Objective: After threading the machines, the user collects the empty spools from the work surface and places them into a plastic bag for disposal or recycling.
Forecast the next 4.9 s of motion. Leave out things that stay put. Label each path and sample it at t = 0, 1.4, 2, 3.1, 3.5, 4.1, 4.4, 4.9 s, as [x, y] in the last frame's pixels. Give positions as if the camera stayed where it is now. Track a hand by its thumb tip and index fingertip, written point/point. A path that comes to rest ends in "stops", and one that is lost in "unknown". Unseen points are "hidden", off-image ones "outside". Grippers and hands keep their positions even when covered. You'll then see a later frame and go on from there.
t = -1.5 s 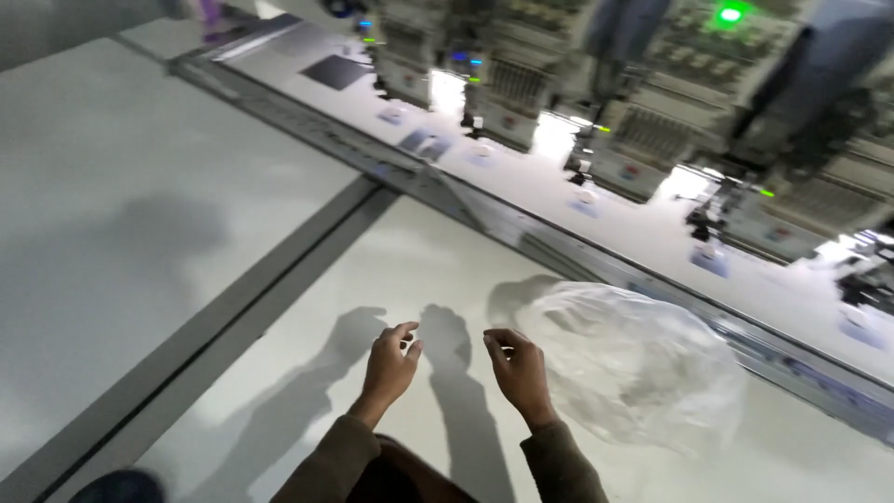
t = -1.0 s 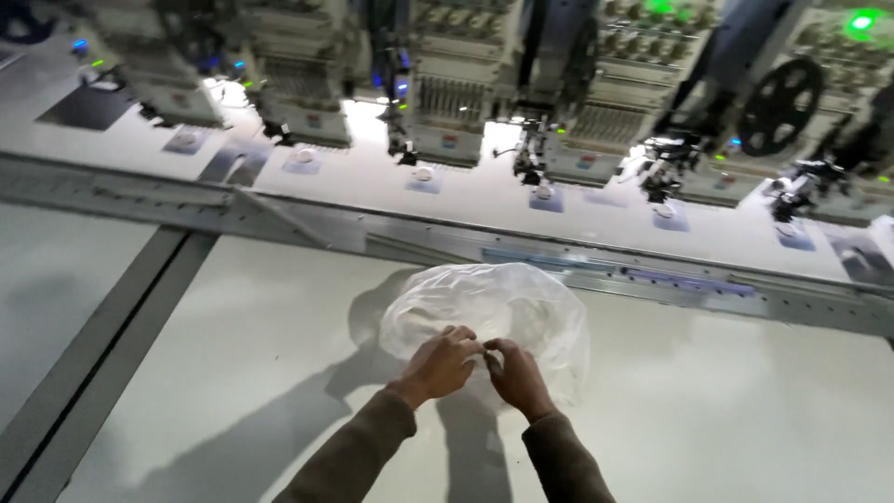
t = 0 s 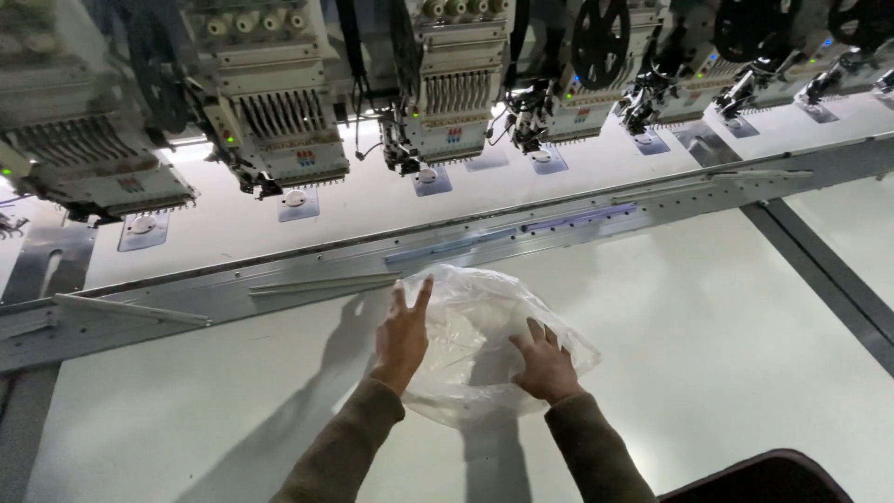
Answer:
translucent white plastic bag: [478, 342] [471, 480] outside outside stops
left hand: [417, 327]/[431, 279] [405, 460]/[424, 406] [577, 489]/[595, 445] outside outside outside outside outside
right hand: [513, 379]/[512, 338] outside outside outside outside outside outside outside

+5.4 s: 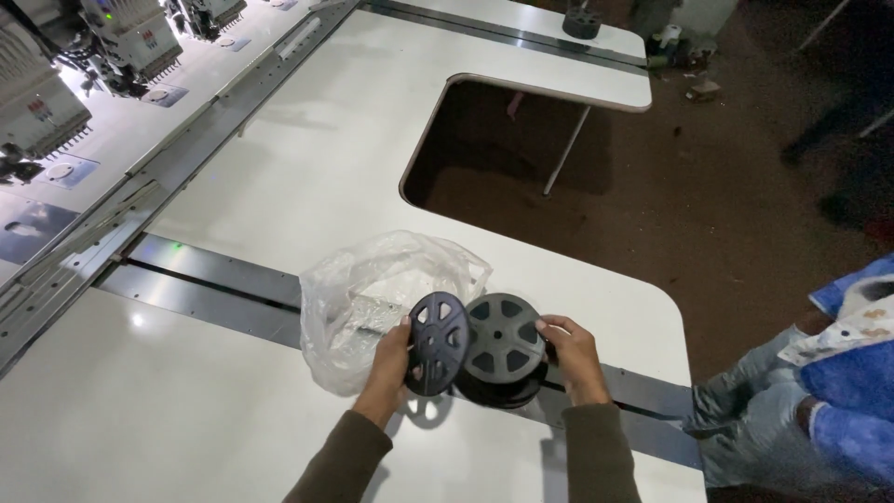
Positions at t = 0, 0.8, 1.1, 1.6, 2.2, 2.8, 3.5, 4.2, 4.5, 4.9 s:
translucent white plastic bag: [377, 305] [377, 305] [377, 305] [377, 305] [377, 305] [377, 305] [377, 305] [394, 311] [410, 312] [410, 312]
stack of black plastic spools: [436, 342] [439, 326] [441, 326] [443, 327] [447, 337] [454, 336] [403, 299] [417, 288] [423, 291] [425, 293]
left hand: [407, 316]/[418, 332] [402, 313]/[407, 302] [403, 313]/[407, 310] [402, 311]/[407, 307] [404, 313]/[412, 309] [412, 321]/[415, 307] [368, 296]/[366, 298] [376, 339]/[375, 339] [407, 292]/[391, 304] [402, 293]/[391, 298]
right hand: [537, 325]/[540, 321] [528, 337]/[553, 331] [527, 354]/[544, 353] [519, 351]/[540, 346] [525, 316]/[524, 308] [481, 322]/[491, 300] [419, 276]/[431, 264] [444, 264]/[453, 255] [461, 276]/[470, 272] [462, 283]/[464, 277]

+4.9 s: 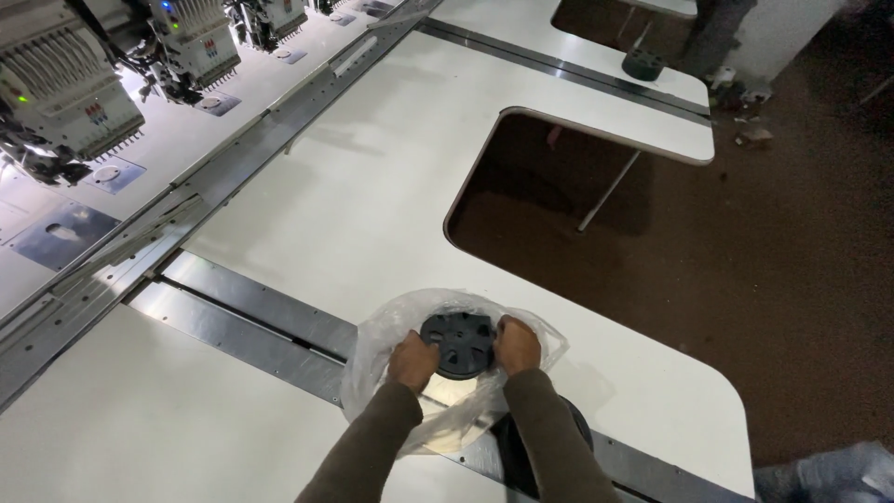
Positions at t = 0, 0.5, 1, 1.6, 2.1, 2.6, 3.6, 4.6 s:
stack of black plastic spools: [559, 436] [559, 436] [559, 436] [559, 436] [559, 436] [552, 445] [533, 428] [533, 446]
left hand: [435, 344]/[422, 345] [440, 378]/[422, 333] [418, 343]/[427, 312] [426, 349]/[426, 347] [459, 347]/[444, 351] [507, 436]/[499, 434] [484, 403]/[485, 395] [485, 409]/[481, 395]
right hand: [499, 337]/[500, 330] [448, 358]/[474, 317] [453, 370]/[462, 343] [468, 386]/[470, 376] [548, 381]/[544, 377] [553, 426]/[572, 416] [563, 438]/[585, 434] [570, 430]/[592, 427]

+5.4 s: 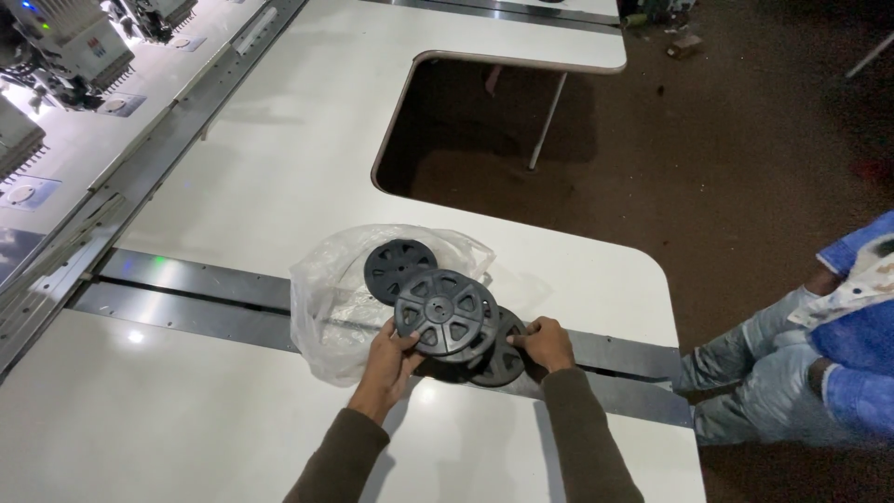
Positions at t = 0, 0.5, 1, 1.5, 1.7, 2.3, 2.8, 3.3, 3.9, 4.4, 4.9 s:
stack of black plastic spools: [446, 316] [454, 327] [458, 330] [424, 313] [437, 325] [459, 355] [474, 356] [484, 346] [419, 298] [402, 268] [401, 272]
left hand: [420, 332]/[410, 307] [433, 339]/[421, 311] [427, 339]/[418, 312] [401, 335]/[389, 309] [411, 341]/[398, 314] [434, 364]/[432, 333] [448, 365]/[432, 326] [447, 360]/[449, 320] [388, 302]/[379, 294] [373, 274]/[369, 272] [377, 275]/[367, 274]
right hand: [510, 338]/[527, 338] [519, 318]/[520, 320] [517, 306]/[509, 315] [491, 343]/[521, 320] [517, 318]/[516, 321] [498, 322]/[490, 325] [500, 343]/[496, 326] [510, 353]/[500, 332] [446, 281]/[458, 278] [427, 250]/[441, 250] [425, 250]/[438, 249]

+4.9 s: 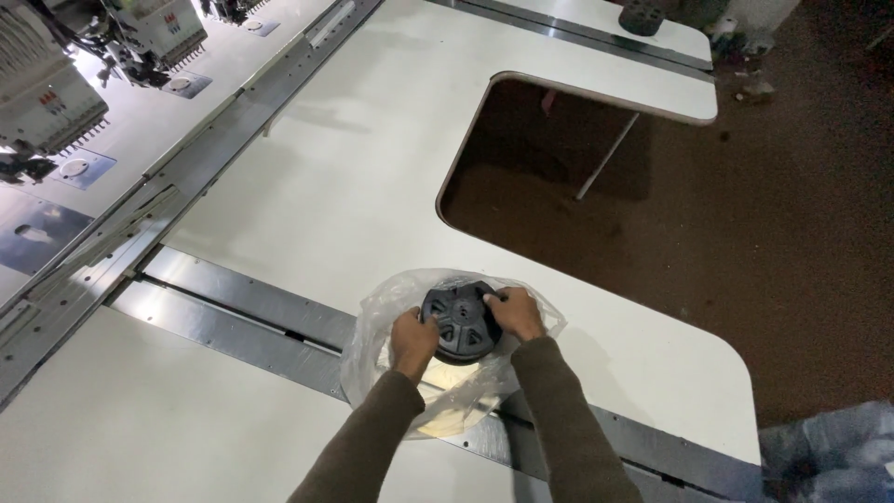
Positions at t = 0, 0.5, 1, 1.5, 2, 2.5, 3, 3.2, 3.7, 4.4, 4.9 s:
translucent white plastic bag: [440, 355] [440, 355] [440, 355] [440, 355] [435, 353] [437, 335] [442, 334] [441, 335] [444, 342] [441, 340] [452, 318]
left hand: [432, 317]/[419, 310] [434, 300]/[425, 311] [437, 289]/[424, 299] [460, 311]/[443, 301] [388, 336]/[349, 294] [365, 291]/[343, 255] [364, 279]/[348, 249] [362, 281]/[347, 252] [373, 283]/[341, 259] [371, 278]/[330, 266] [376, 293]/[371, 297]
right hand: [486, 296]/[497, 293] [481, 287]/[494, 294] [483, 281]/[496, 299] [486, 295]/[498, 294] [520, 305]/[529, 297] [524, 281]/[527, 275] [515, 293]/[552, 274] [540, 303]/[540, 301] [520, 297]/[568, 282] [527, 264]/[589, 226] [439, 306]/[439, 304]

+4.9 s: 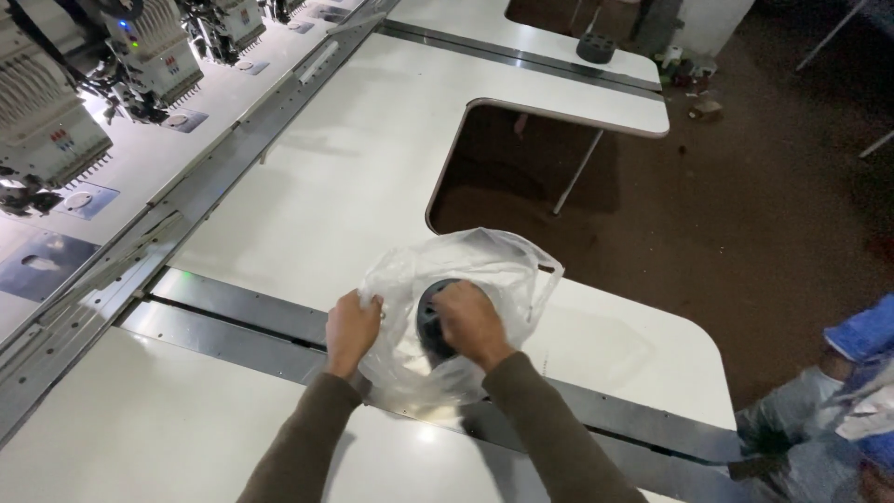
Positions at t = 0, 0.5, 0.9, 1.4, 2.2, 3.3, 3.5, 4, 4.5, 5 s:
translucent white plastic bag: [450, 316] [457, 316] [452, 311] [458, 306] [450, 335] [463, 328] [460, 329] [475, 317] [483, 324] [554, 384]
stack of black plastic spools: [444, 321] [459, 310] [490, 305] [485, 303] [485, 303] [486, 297] [482, 299] [486, 295] [497, 304] [629, 399]
left hand: [377, 299]/[372, 304] [365, 294]/[368, 298] [346, 303]/[351, 302] [392, 274]/[355, 256] [417, 327]/[368, 299] [436, 311]/[383, 293] [448, 323]/[388, 300] [468, 305]/[454, 313] [467, 314]/[463, 309] [535, 370]/[522, 373]
right hand: [436, 308]/[436, 307] [428, 344]/[426, 333] [459, 335]/[457, 326] [442, 317]/[444, 303] [513, 303]/[537, 293] [542, 272]/[547, 279] [497, 300]/[541, 291] [505, 302]/[505, 314] [516, 312]/[523, 310] [595, 364]/[580, 353]

